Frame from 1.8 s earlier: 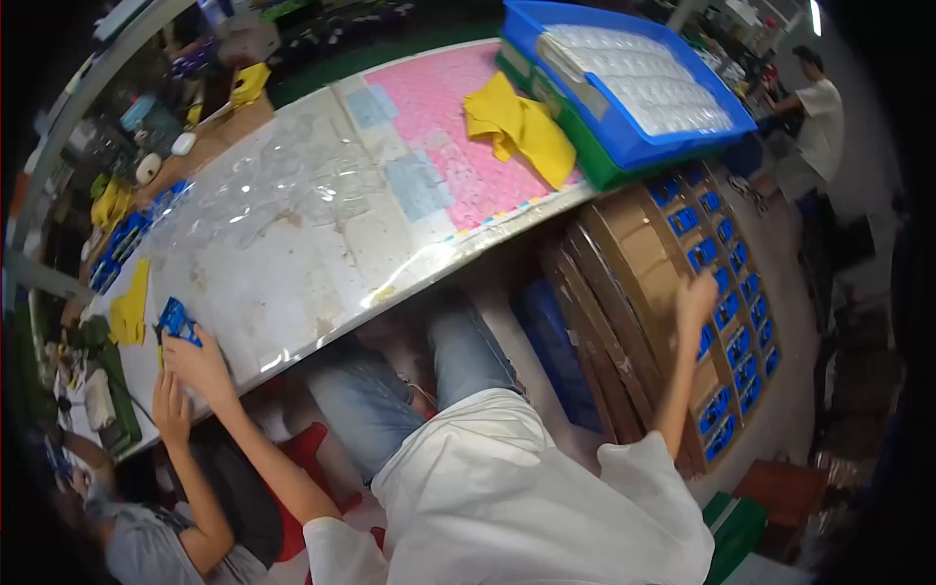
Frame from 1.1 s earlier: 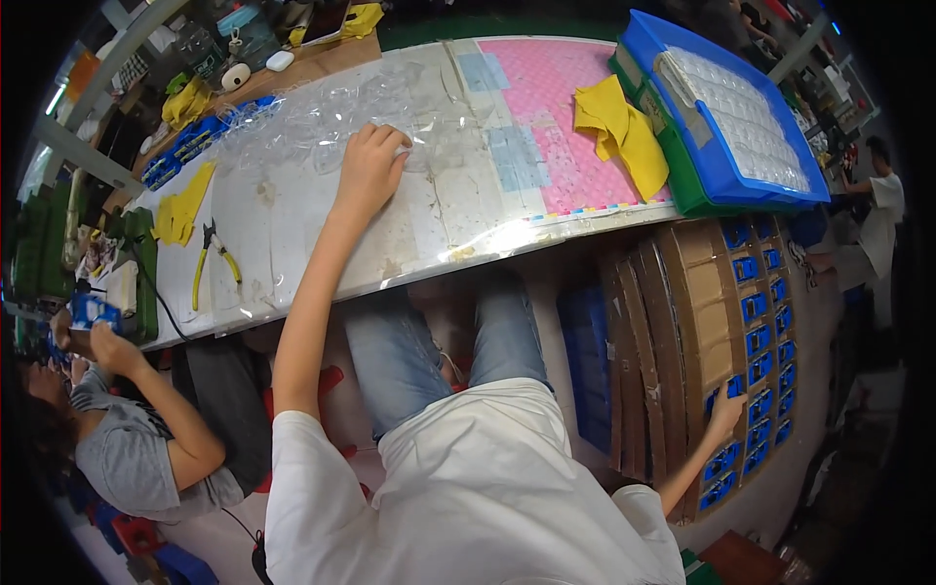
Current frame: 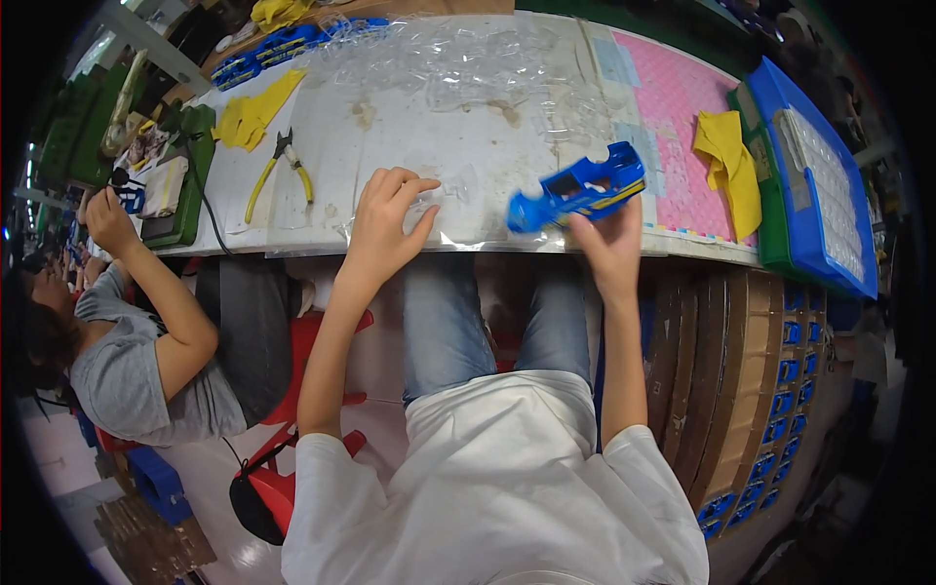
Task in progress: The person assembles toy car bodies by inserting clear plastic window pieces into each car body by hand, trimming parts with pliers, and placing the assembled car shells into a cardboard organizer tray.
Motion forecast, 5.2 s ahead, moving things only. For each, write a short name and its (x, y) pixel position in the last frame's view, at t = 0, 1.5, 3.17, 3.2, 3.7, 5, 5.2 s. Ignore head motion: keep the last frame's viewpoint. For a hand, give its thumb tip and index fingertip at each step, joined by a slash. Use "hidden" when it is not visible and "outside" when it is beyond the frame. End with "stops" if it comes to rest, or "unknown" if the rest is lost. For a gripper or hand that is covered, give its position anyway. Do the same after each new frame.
blue toy car shell: (579, 189) (519, 218) (522, 238) (525, 243) (544, 271) (544, 273) (531, 264)
clear plastic window piece: (445, 190) (517, 230) (524, 246) (526, 249) (544, 278) (545, 280) (540, 272)
left hand: (428, 210)/(435, 190) (508, 284)/(518, 261) (517, 220)/(505, 213) (520, 223)/(508, 215) (538, 256)/(527, 238) (539, 258)/(533, 247) (525, 245)/(515, 235)
right hand: (567, 218)/(604, 166) (496, 277)/(555, 213) (513, 298)/(559, 220) (526, 293)/(561, 219) (551, 270)/(546, 252) (560, 268)/(559, 263) (561, 286)/(558, 259)

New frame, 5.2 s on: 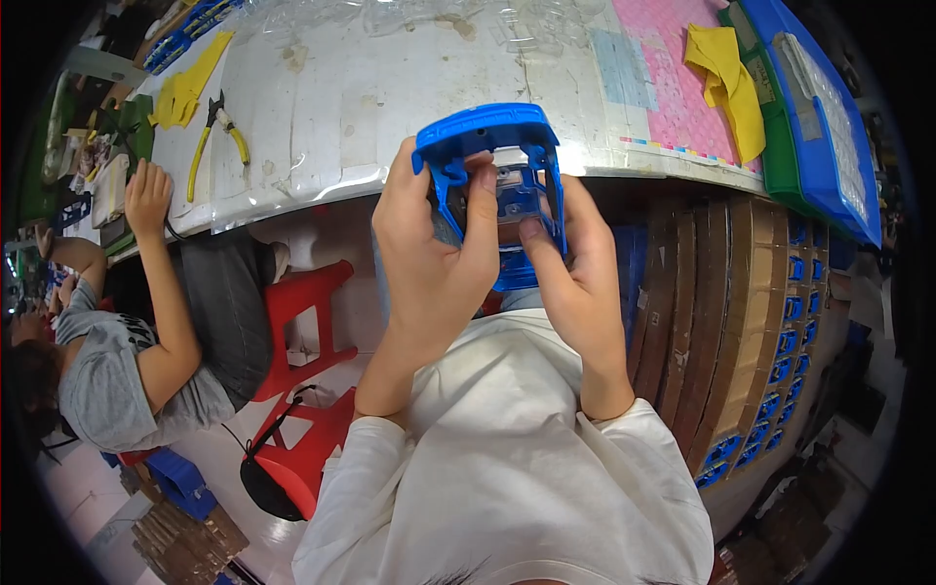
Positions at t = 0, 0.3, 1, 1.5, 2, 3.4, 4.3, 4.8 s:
blue toy car shell: (494, 193) (499, 188) (507, 185) (463, 177) (487, 193) (596, 250) (615, 260) (614, 265)
clear plastic window piece: (507, 202) (511, 195) (514, 190) (486, 170) (489, 193) (582, 265) (597, 271) (596, 275)
left hand: (484, 170)/(469, 158) (493, 170)/(481, 149) (524, 203)/(507, 170) (488, 203)/(482, 150) (426, 195)/(514, 149) (593, 331)/(585, 262) (599, 332)/(583, 254) (597, 339)/(592, 260)
right hand: (537, 218)/(530, 184) (530, 221)/(517, 190) (539, 210)/(531, 201) (493, 269)/(524, 170) (552, 461)/(516, 344) (638, 267)/(571, 202) (650, 293)/(573, 204) (650, 306)/(570, 207)

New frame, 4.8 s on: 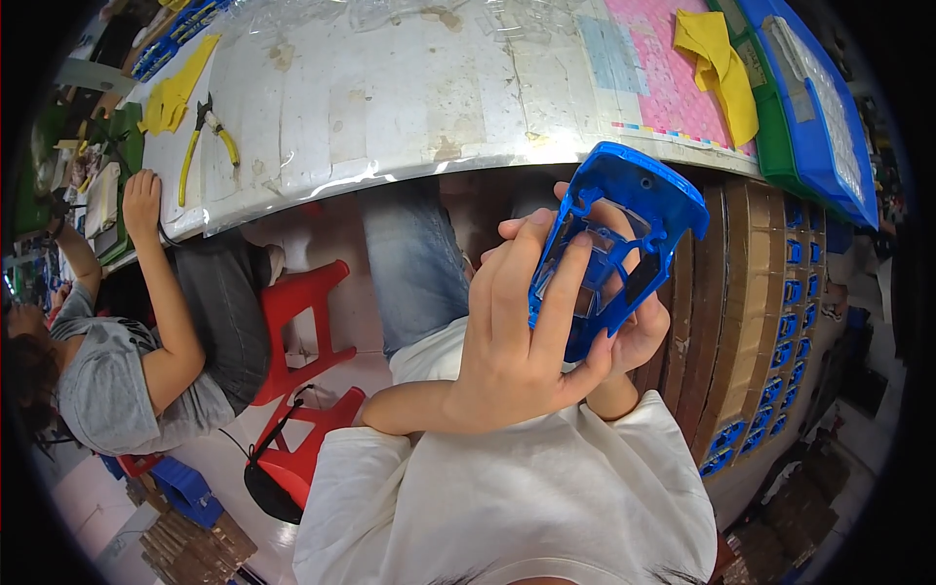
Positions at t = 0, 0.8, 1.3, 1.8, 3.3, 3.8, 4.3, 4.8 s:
blue toy car shell: (611, 249) (601, 244) (531, 228) (520, 244) (577, 246) (590, 251) (591, 249) (317, 111)
clear plastic window piece: (594, 260) (586, 260) (564, 234) (530, 261) (553, 253) (563, 259) (565, 255) (314, 117)
left hand: (597, 326)/(589, 244) (590, 319)/(588, 245) (522, 314)/(535, 226) (430, 295)/(543, 255) (562, 296)/(519, 237) (565, 304)/(523, 245) (567, 305)/(530, 240) (347, 135)/(287, 114)
right hand: (650, 289)/(564, 193) (648, 295)/(563, 187) (593, 403)/(607, 181) (682, 407)/(633, 189) (629, 268)/(557, 191) (640, 265)/(560, 199) (640, 265)/(563, 202) (634, 225)/(602, 157)

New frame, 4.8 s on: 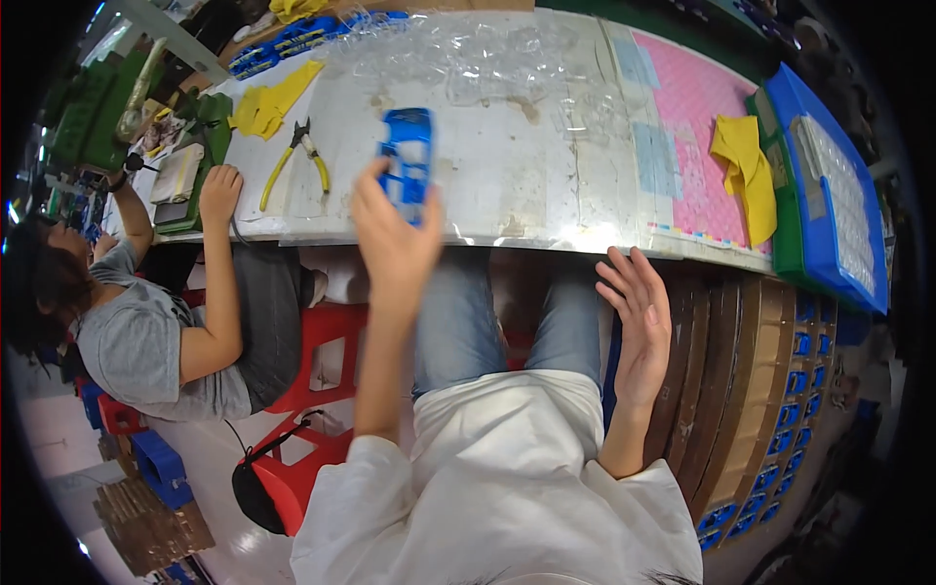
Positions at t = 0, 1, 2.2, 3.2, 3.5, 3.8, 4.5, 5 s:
blue toy car shell: (407, 164) (310, 137) (310, 137) (310, 137) hidden hidden hidden hidden
blue toy car shell: hidden hidden (732, 261) (618, 187) (620, 188) (616, 181) (642, 299) (638, 298)
clear plastic window piece: hidden hidden (489, 150) (481, 184) (528, 269) (544, 285) (574, 266) (559, 282)
left hand: (432, 192)/(386, 161) (338, 41)/(338, 39) (469, 169)/(474, 163) (487, 213)/(490, 202) (504, 307)/(516, 296) (513, 324)/(527, 311) (528, 277)/(535, 267) (508, 246)/(509, 234)
right hand: (652, 304)/(635, 248) (745, 332)/(747, 322) (733, 270)/(764, 253) (608, 204)/(646, 168) (617, 200)/(647, 168) (596, 187)/(645, 165) (680, 327)/(614, 256) (672, 324)/(605, 260)

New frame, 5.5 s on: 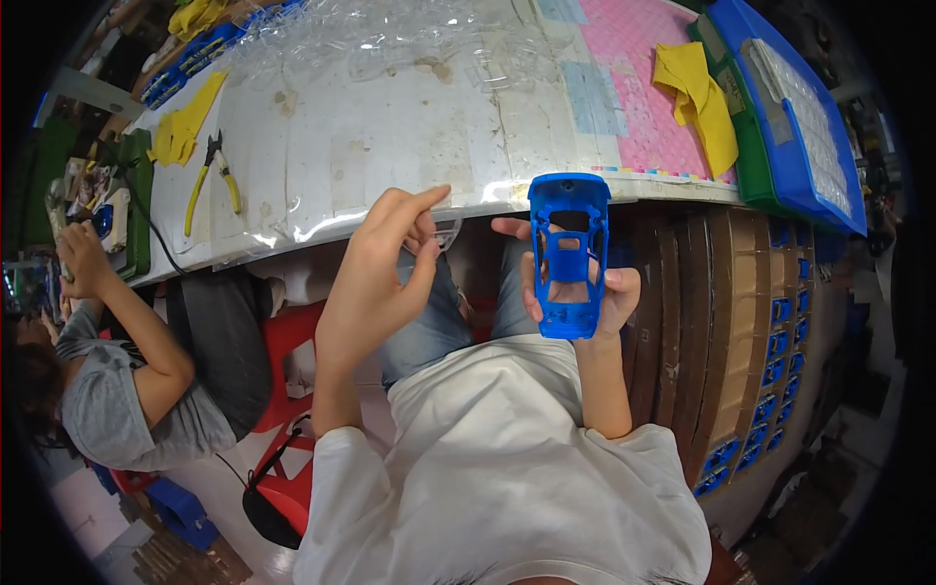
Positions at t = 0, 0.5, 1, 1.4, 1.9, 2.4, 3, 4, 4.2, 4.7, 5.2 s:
blue toy car shell: (569, 254) (538, 256) (552, 256) (539, 268) (522, 270) (511, 270) (521, 262) (504, 248) (518, 246) (524, 233) (476, 231)
clear plastic window piece: (439, 234) (559, 292) (543, 305) (539, 284) (530, 276) (522, 266) (524, 258) (513, 247) (521, 242) (529, 228) (482, 221)
left hand: (437, 250)/(453, 203) (520, 336)/(523, 343) (512, 345)/(525, 343) (505, 322)/(523, 311) (513, 316)/(512, 280) (510, 240)/(494, 236) (516, 242)/(508, 228) (507, 227)/(492, 203) (520, 258)/(500, 214) (526, 275)/(463, 219) (438, 236)/(475, 196)
right hand: (613, 271)/(519, 227) (592, 264)/(522, 214) (597, 272)/(539, 209) (584, 283)/(544, 210) (572, 284)/(530, 214) (516, 286)/(525, 236) (534, 243)/(532, 243) (526, 268)/(517, 243) (533, 257)/(525, 240) (537, 250)/(530, 231) (563, 295)/(568, 237)

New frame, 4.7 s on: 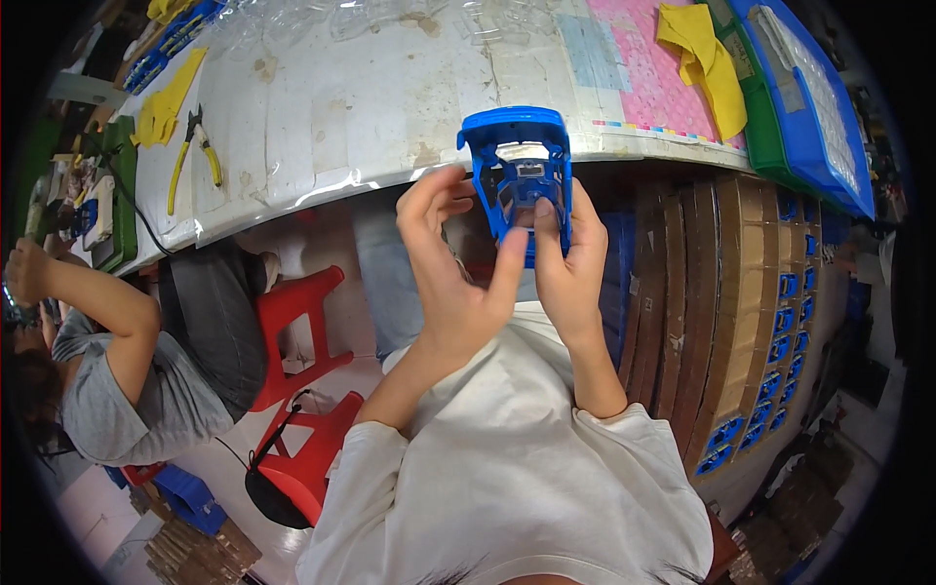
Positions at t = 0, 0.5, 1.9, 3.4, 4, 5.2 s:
blue toy car shell: (521, 183) (465, 180) (195, 126) stops
blue toy car shell: hidden hidden (783, 280) (551, 100) (587, 187) (628, 216)
clear plastic window piece: (526, 181) (473, 173) hidden hidden hidden hidden
clear plastic window piece: hidden hidden hidden (338, 99) (389, 114) (510, 230)
left hand: (523, 232)/(452, 171) (423, 189)/(466, 147) (266, 68)/(246, 53) (330, 146)/(328, 120) (426, 141)/(442, 118) (485, 268)/(501, 259)
right hand: (536, 206)/(528, 185) (565, 253)/(570, 187) (777, 274)/(791, 273) (554, 125)/(585, 76) (621, 194)/(577, 180) (676, 224)/(584, 194)

